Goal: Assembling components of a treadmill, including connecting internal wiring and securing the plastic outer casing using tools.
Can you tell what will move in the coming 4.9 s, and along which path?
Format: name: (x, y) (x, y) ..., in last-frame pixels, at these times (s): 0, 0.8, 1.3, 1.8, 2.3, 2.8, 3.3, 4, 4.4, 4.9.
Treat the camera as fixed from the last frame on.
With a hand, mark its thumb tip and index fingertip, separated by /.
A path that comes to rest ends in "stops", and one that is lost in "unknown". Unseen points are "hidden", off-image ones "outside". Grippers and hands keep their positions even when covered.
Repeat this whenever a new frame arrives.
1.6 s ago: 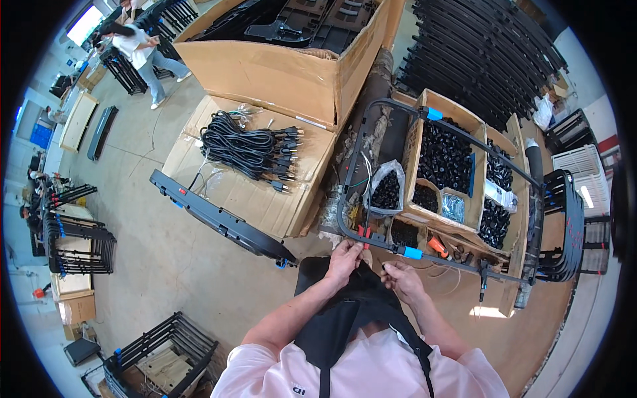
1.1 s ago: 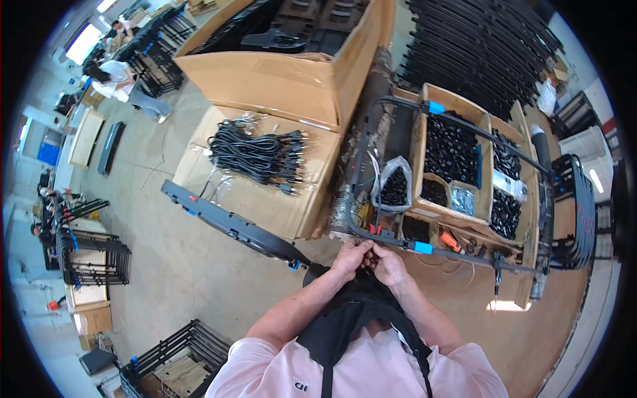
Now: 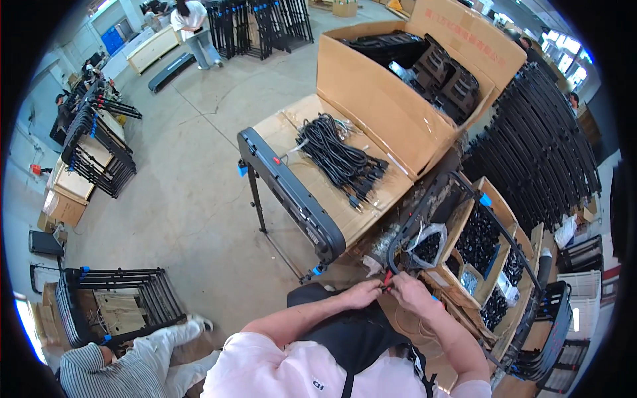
red-handled pliers: (388, 278) (388, 278) (388, 278) (388, 278) (378, 281) (375, 316) (372, 310) (380, 308) (382, 296) (378, 298)
black power cord: (384, 288) (378, 281) (379, 281) (378, 287) (367, 290) (374, 289) (371, 285) (378, 275) (397, 264) (415, 256)
left hand: (380, 291)/(382, 290) (379, 287)/(380, 290) (377, 285)/(375, 290) (373, 289)/(370, 293) (368, 293)/(368, 298) (373, 293)/(373, 298) (371, 289)/(368, 292) (377, 277)/(370, 277) (405, 262)/(397, 256) (412, 258)/(401, 255)
right hand: (392, 291)/(393, 284) (388, 287)/(385, 281) (386, 287)/(388, 280) (378, 304)/(384, 299) (376, 283)/(378, 289) (368, 322)/(382, 312) (367, 323)/(383, 304) (368, 327)/(392, 301) (368, 311)/(390, 290) (365, 305)/(391, 288)

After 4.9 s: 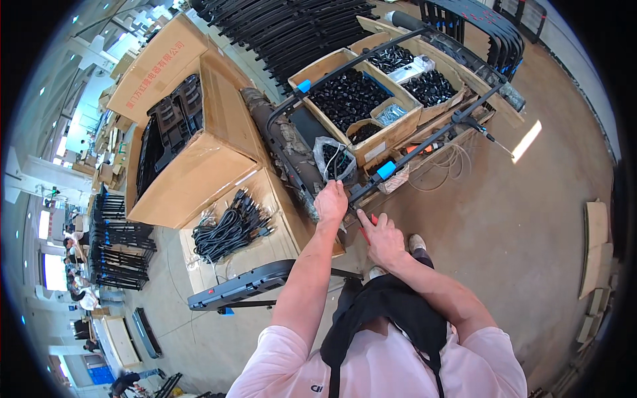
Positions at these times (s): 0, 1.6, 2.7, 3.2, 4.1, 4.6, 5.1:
red-handled pliers: (366, 229) (365, 207) stops
black vented plastic cover: hidden hidden (149, 156) (130, 121) (316, 137) (307, 158) (309, 158)
black power cord: (336, 179) (358, 227) stops
left hand: (340, 181)/(336, 190) (326, 178)/(321, 186) (179, 146)/(167, 154) (140, 145)/(134, 152) (288, 216)/(296, 203) (327, 202)/(311, 201) (328, 208)/(311, 205)
right hand: (373, 241)/(361, 212) (361, 222)/(360, 222) (416, 190)/(417, 188) (414, 185)/(409, 177) (319, 120)/(316, 127) (318, 147)/(321, 145) (316, 151)/(320, 149)

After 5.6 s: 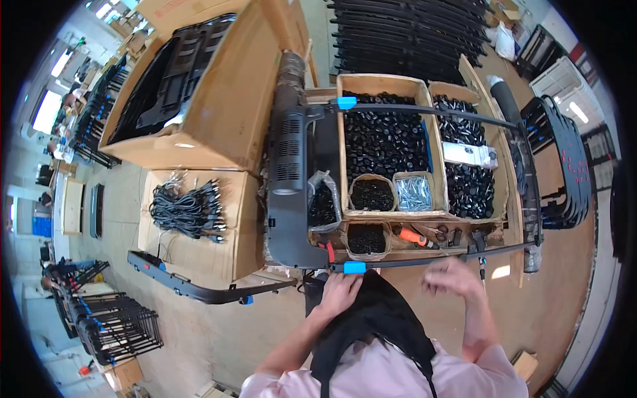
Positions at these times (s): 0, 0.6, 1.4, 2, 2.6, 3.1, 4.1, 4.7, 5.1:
orange pneumatic screwdriver: (412, 237) (412, 237) (440, 252) (424, 285) (442, 277) (407, 259) (336, 217) (269, 163) (258, 169)
handful of small black screws: hidden hidden hidden (378, 230) (378, 229) (339, 288) (325, 229) (314, 214) (314, 215)
left hand: (357, 282)/(355, 279) (371, 250)/(363, 233) (381, 228)/(379, 228) (379, 218)/(383, 223) (376, 221)/(382, 224) (347, 267)/(354, 272) (315, 211)/(325, 211) (305, 199)/(313, 192) (305, 198)/(314, 194)
right hand: (425, 272)/(421, 280) (403, 238)/(398, 239) (444, 242)/(436, 239) (439, 274)/(435, 280) (436, 276)/(443, 254) (473, 207)/(469, 174) (342, 225)/(342, 194) (283, 176)/(283, 151) (273, 180)/(270, 159)

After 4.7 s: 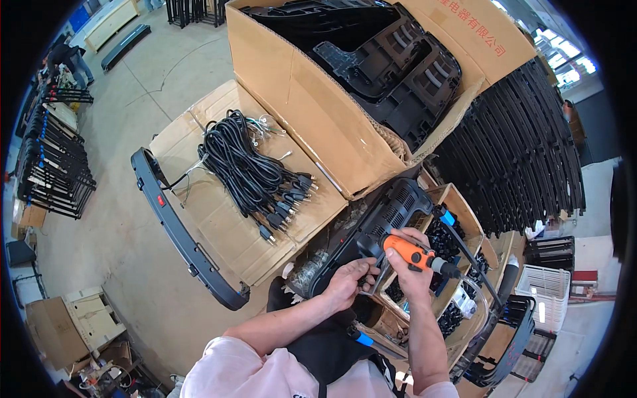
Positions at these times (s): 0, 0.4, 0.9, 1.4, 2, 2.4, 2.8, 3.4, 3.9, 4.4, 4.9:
black vented plastic cover: (373, 231) (373, 231) (373, 231) (373, 231) (373, 231) (373, 231) (357, 249) stops
orange pneumatic screwdriver: (410, 253) (396, 244) (393, 235) (422, 310) (411, 356) (412, 357) (397, 350) (387, 348) (374, 343) (381, 345) (387, 351)
handful of small black screws: (363, 280) (363, 281) (364, 278) (361, 291) (357, 337) hidden hidden hidden (302, 301) (331, 335) (329, 330)
left hand: (366, 264)/(374, 262) (368, 264)/(375, 265) (368, 258)/(375, 263) (363, 272)/(371, 277) (360, 320)/(368, 324) (323, 327)/(329, 323) (314, 289)/(303, 275) (312, 286)/(306, 274) (297, 287)/(304, 284) (333, 321)/(343, 322) (330, 316)/(337, 317)
right hand: (389, 253)/(405, 232) (376, 245)/(387, 224) (373, 243)/(382, 221) (404, 311)/(420, 289) (395, 358)/(409, 340) (396, 359)/(411, 341) (380, 352)/(391, 334) (369, 351)/(377, 333) (358, 347)/(361, 334) (361, 348)/(365, 332) (368, 354)/(379, 333)

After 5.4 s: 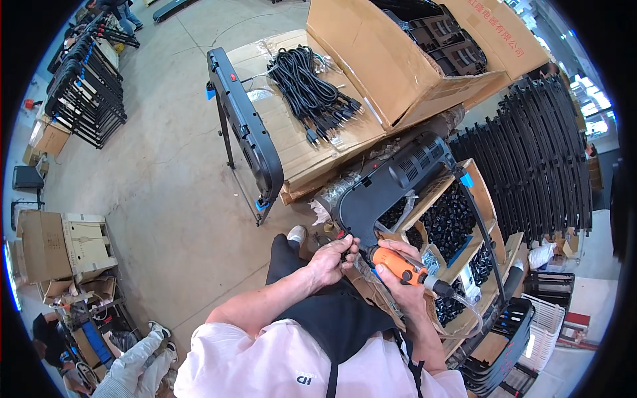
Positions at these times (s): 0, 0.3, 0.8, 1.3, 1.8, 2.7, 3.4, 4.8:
orange pneumatic screwdriver: (400, 267) (398, 267) (393, 263) (378, 250) (377, 242) (408, 232) (387, 205) (467, 229)
handful of small black screws: (345, 255) (346, 255) (347, 253) (342, 257) (337, 255) (350, 225) (349, 230) (410, 219)
left hand: (348, 235)/(355, 242) (347, 235)/(356, 242) (349, 233)/(358, 241) (344, 241)/(353, 248) (344, 241)/(350, 243) (355, 204)/(360, 211) (353, 215)/(362, 223) (416, 201)/(422, 209)
right hand: (378, 269)/(392, 244) (377, 269)/(389, 245) (374, 263)/(385, 241) (361, 249)/(367, 229) (361, 245)/(367, 223) (385, 234)/(400, 209) (368, 205)/(377, 187) (450, 225)/(467, 210)

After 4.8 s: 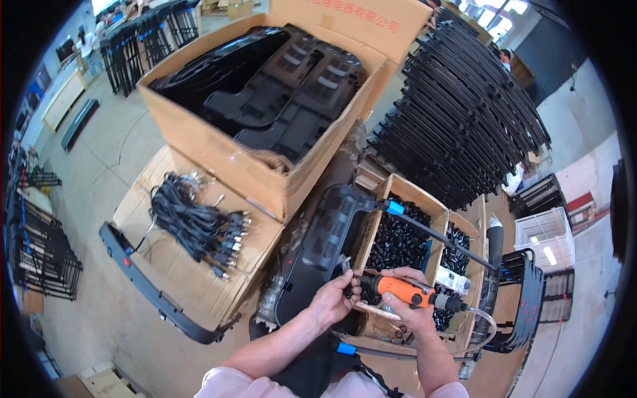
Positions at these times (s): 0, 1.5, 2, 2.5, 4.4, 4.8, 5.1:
orange pneumatic screwdriver: (404, 292) (401, 185) (424, 204) (420, 216) (385, 177) (391, 192) (381, 192)
handful of small black screws: (349, 291) (372, 249) (368, 234) (365, 232) (359, 235) (348, 222) (345, 222)
left hand: (347, 270)/(357, 274) (371, 234)/(378, 236) (368, 217)/(373, 222) (360, 211)/(368, 217) (356, 215)/(363, 220) (337, 204)/(346, 204) (334, 205)/(345, 203)
right hand: (384, 298)/(397, 272) (385, 194)/(388, 183) (409, 206)/(414, 188) (405, 219)/(413, 199) (369, 181)/(374, 166) (374, 200)/(377, 178) (364, 198)/(368, 177)

